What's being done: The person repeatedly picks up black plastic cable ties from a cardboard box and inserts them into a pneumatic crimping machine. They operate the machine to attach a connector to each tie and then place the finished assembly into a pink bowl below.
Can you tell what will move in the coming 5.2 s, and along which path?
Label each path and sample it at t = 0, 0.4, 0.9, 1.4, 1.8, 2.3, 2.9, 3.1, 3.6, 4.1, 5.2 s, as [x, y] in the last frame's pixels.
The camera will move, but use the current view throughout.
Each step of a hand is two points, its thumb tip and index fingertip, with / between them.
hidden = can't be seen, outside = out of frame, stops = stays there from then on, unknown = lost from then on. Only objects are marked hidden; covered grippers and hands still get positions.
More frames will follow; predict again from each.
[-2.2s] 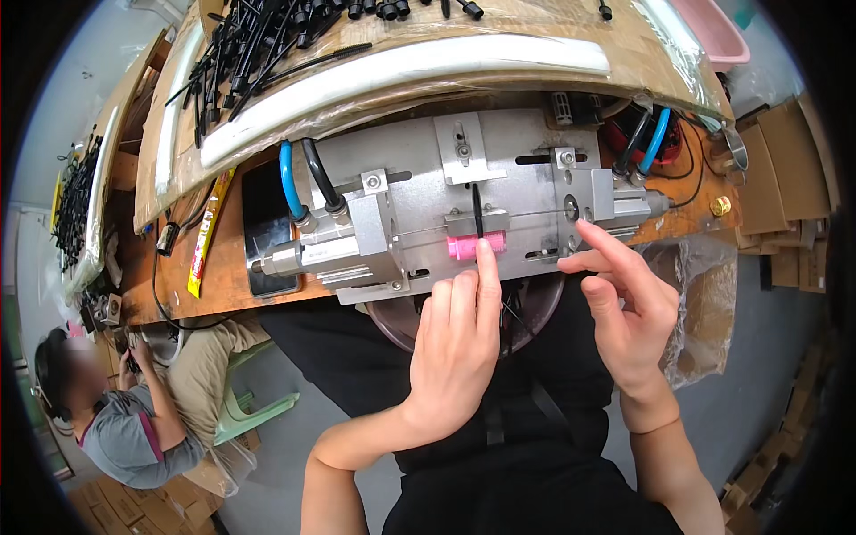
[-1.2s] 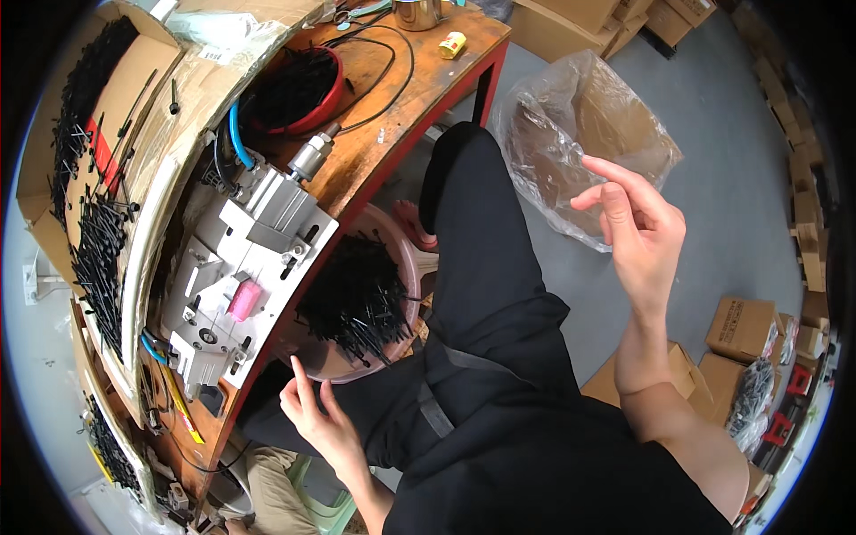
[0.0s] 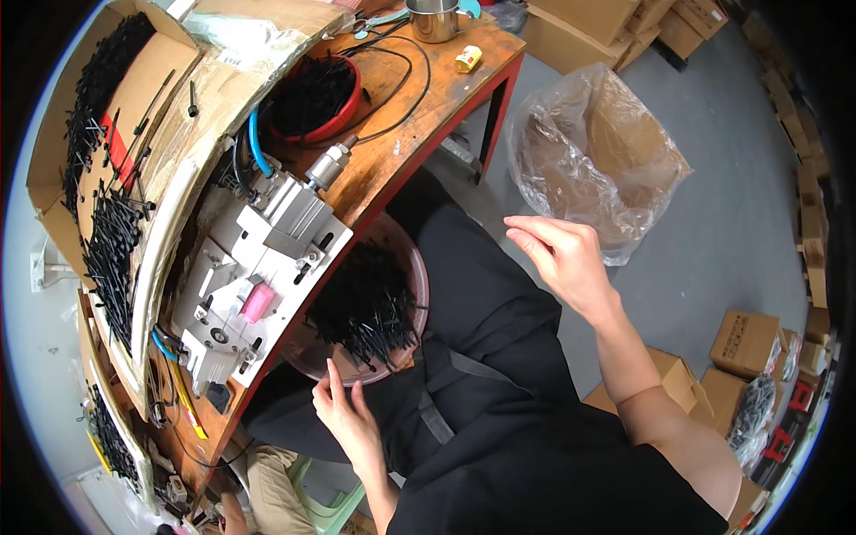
translucent pink bowl: [358, 302] [358, 302] [353, 311] [360, 307] [359, 302] [353, 302] [371, 306] [356, 322] [321, 336] stops
bunch of black plastic stems: hidden hidden [141, 205] [141, 205] [141, 205] [141, 205] [141, 205] [141, 205] [123, 228] [156, 158] [176, 147]
left hand: [355, 384]/[328, 358] [424, 350]/[407, 323] [400, 302]/[393, 273] [437, 328]/[419, 316] [420, 335]/[406, 317] [415, 335]/[402, 318] [437, 339]/[425, 334] [429, 351]/[428, 329] [135, 299]/[126, 292] [126, 269]/[123, 252] [140, 232]/[133, 214]
right hand: [511, 237]/[513, 226] [496, 226]/[491, 215] [394, 233]/[384, 222] [315, 203]/[295, 185] [615, 173]/[604, 153] [608, 189]/[600, 169] [536, 181]/[517, 169] [323, 224]/[293, 214] [146, 268]/[132, 267] [147, 172]/[140, 175] [150, 183]/[149, 178]

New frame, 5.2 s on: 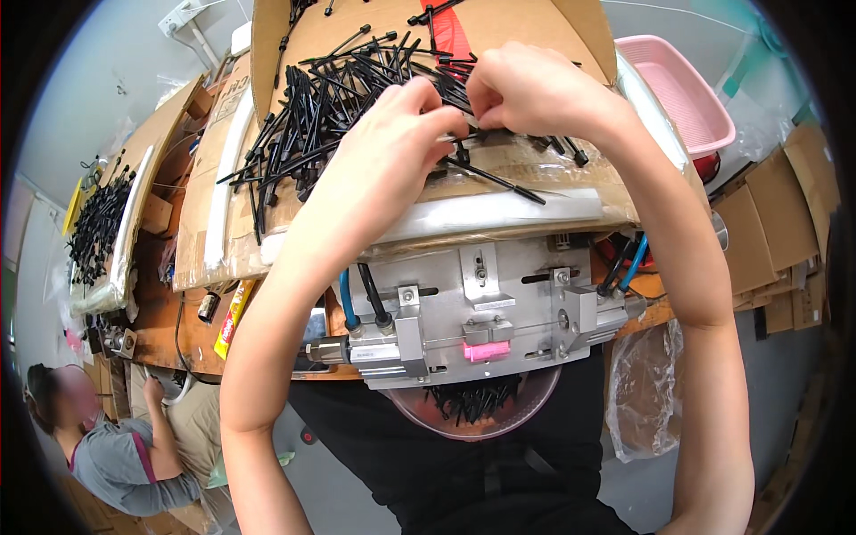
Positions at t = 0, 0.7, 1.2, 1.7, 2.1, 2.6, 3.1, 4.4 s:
bunch of black plastic stems: [524, 118] [474, 109] [511, 117] [511, 117] [511, 117] [511, 117] [511, 117] hidden
black plastic stem: hidden [393, 179] [412, 182] [401, 124] [489, 330] [482, 331] hidden hidden
black plastic stem: hidden hidden hidden hidden [699, 198] [590, 357] [493, 341] hidden
left hand: [441, 145]/[457, 122] [358, 188]/[363, 172] [361, 216]/[372, 201] [364, 194]/[376, 154] [477, 392]/[488, 348] [473, 393]/[481, 344] [346, 207]/[363, 194] [500, 147]/[485, 127]
right hand: [490, 118]/[489, 110] [436, 135]/[436, 122] outside/[558, 8] [743, 63]/[707, 53] [755, 243]/[720, 205] [573, 375]/[592, 339] [490, 393]/[491, 347] [487, 389]/[484, 351]

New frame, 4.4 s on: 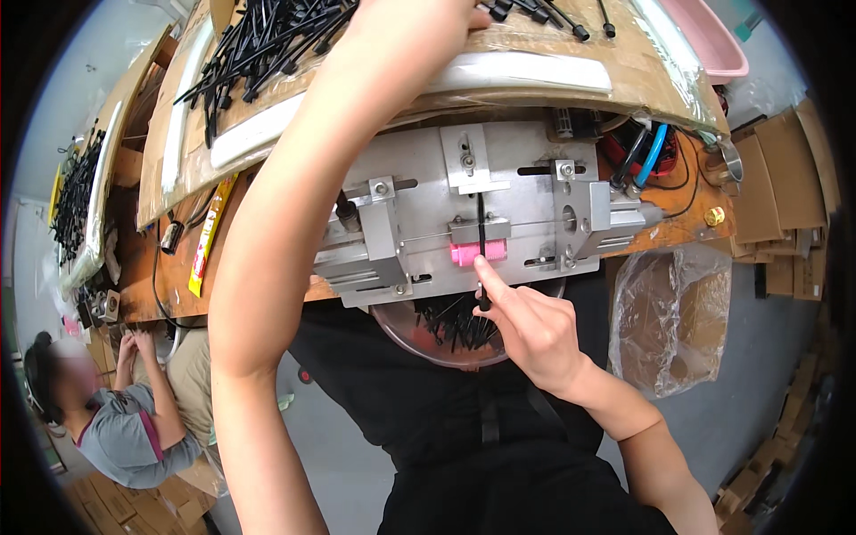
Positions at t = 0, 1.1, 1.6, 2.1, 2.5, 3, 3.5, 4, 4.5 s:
black plastic stem: hidden hidden [540, 252] [478, 254] hidden hidden hidden hidden hidden
black plastic stem: hidden hidden hidden hidden [475, 224] [491, 239] [482, 238] hidden hidden
black plastic stem: hidden hidden hidden hidden hidden hidden [578, 268] [484, 252] hidden
black plastic stem: hidden [387, 30] [387, 30] [387, 30] [387, 30] [387, 30] [387, 30] [387, 30] [403, 17]
left hand: [487, 19]/outside [467, 324]/[481, 261] [431, 228]/[457, 144] [355, 25]/[358, 17] [463, 314]/[475, 276] [488, 312]/[496, 255] [478, 314]/[482, 249] [454, 333]/[457, 261] [386, 76]/[393, 57]

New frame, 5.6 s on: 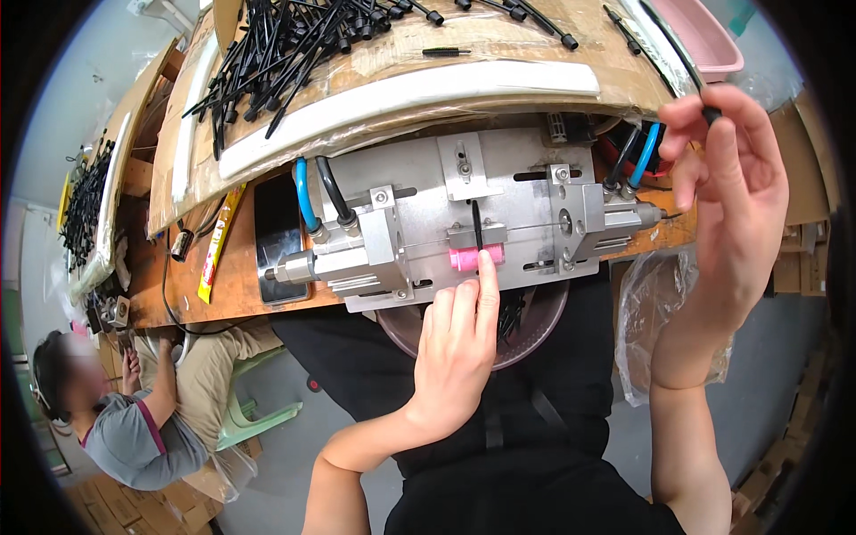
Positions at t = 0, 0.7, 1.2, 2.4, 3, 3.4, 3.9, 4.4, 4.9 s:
black plastic stem: [679, 56] [481, 255] hidden hidden hidden hidden hidden hidden hidden
black plastic stem: hidden hidden [344, 26] [476, 241] [471, 276] hidden hidden hidden hidden
black plastic stem: [543, 21] [543, 21] [533, 8] [696, 51] [484, 262] [467, 257] hidden hidden hidden
black plastic stem: hidden hidden hidden [376, 59] [369, 58] [358, 80] [478, 249] [484, 254] hidden
black plastic stem: hidden hidden hidden hidden hidden hidden hidden [524, 254] [471, 255]
black plastic stem: hidden hidden hidden hidden hidden [373, 43] [373, 43] [373, 43] [364, 142]
left hand: [474, 314]/[485, 251] [443, 349]/[443, 275] [318, 47]/[324, 23] [470, 316]/[483, 253] [330, 59]/[358, 29] [302, 114]/[315, 92] [469, 323]/[478, 261] [423, 182]/[430, 116] [396, 243]/[399, 168]
right hand: [723, 127]/[694, 86] [487, 311]/[481, 254] [576, 52]/[590, 43] [724, 120]/[699, 75] [490, 320]/[491, 265] [501, 238]/[499, 183] outside [515, 309]/[519, 268] [489, 245]/[497, 185]

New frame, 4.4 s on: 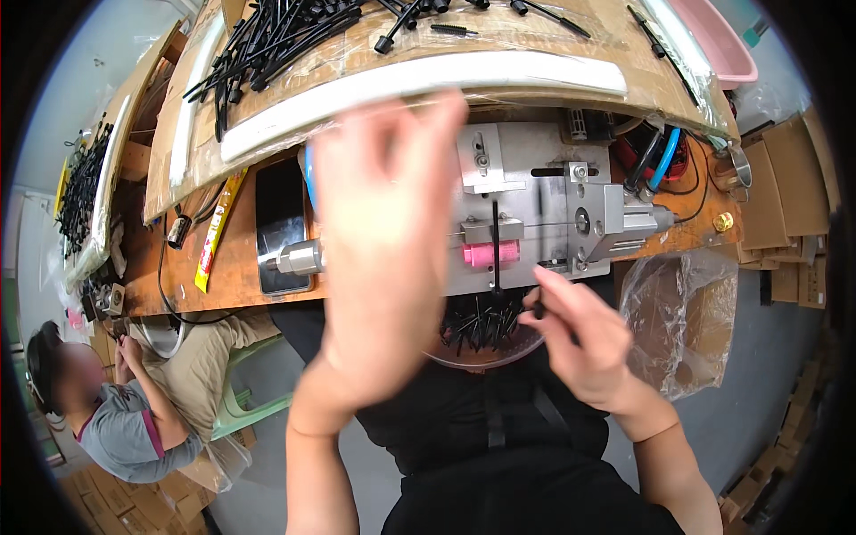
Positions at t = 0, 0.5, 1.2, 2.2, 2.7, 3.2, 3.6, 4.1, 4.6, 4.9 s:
black plastic stem: [542, 254] [488, 255] hidden hidden hidden hidden hidden hidden hidden hidden
black plastic stem: [400, 23] [376, 129] hidden hidden hidden hidden hidden hidden hidden hidden
black plastic stem: hidden hidden hidden [491, 235] [487, 272] hidden hidden hidden hidden hidden
black plastic stem: hidden hidden hidden hidden hidden [404, 19] [484, 239] [485, 223] hidden hidden
black plastic stem: hidden hidden hidden hidden hidden hidden hidden [575, 268] [483, 253] [492, 277]
left hand: [436, 175]/[447, 103] [406, 241]/[414, 158] [490, 160]/[500, 88] [476, 312]/[489, 248] [475, 37]/[472, 11] [414, 66]/[425, 35] [472, 324]/[485, 252] [474, 281]/[490, 202] [392, 8]/outside [461, 317]/[473, 250]
right hand: [527, 309]/[535, 268] [506, 244]/[518, 180] outside outside [503, 318]/[501, 270] [541, 86]/[534, 49] outside [555, 294]/[573, 250] [496, 312]/[490, 251] [595, 14]/outside

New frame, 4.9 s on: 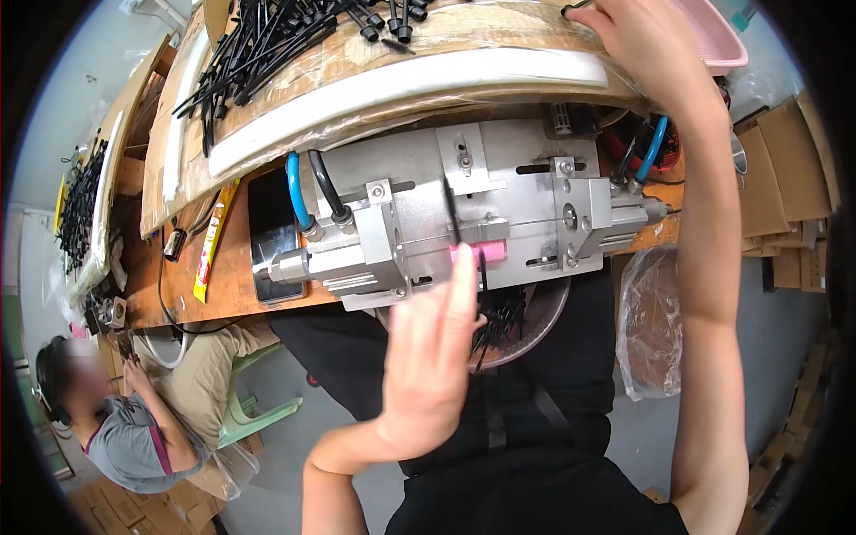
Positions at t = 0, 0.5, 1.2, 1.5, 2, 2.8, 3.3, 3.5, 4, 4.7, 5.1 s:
black plastic stem: [455, 225] [481, 239] hidden hidden hidden hidden hidden hidden hidden hidden hidden
black plastic stem: [576, 7] [620, 84] [467, 251] [457, 249] hidden hidden hidden hidden hidden hidden hidden
black plastic stem: hidden hidden [375, 11] [349, 115] [466, 237] [468, 254] hidden hidden hidden hidden hidden
black plastic stem: hidden hidden hidden hidden hidden [371, 18] [472, 235] [474, 239] [482, 261] hidden hidden
black plastic stem: hidden [619, 51] [619, 51] [619, 51] [598, 34] [622, 58] [694, 26] [736, 13] [492, 253] hidden hidden
short black brush tip: [397, 47] [397, 47] [397, 47] [397, 47] [397, 47] [397, 47] [397, 47] [397, 47] [397, 47] [358, 43] [663, 60]
left hand: [454, 313]/[461, 246] [476, 298]/[488, 225] [397, 32]/[393, 10] [372, 223]/[368, 132] [463, 311]/[468, 246] [370, 30]/[359, 15] [469, 319]/[474, 257] [471, 315]/[477, 252] [459, 342]/[464, 272] [319, 209]/[323, 146] [596, 45]/[580, 19]
right hand: [577, 9]/outside [643, 179]/[646, 133] [490, 303]/[484, 248] [614, 50]/[622, 35] [606, 42]/[613, 31] [607, 32]/[613, 25] outside [759, 65]/[738, 30] [501, 313]/[498, 265] [382, 41]/[379, 43] [660, 71]/[652, 48]

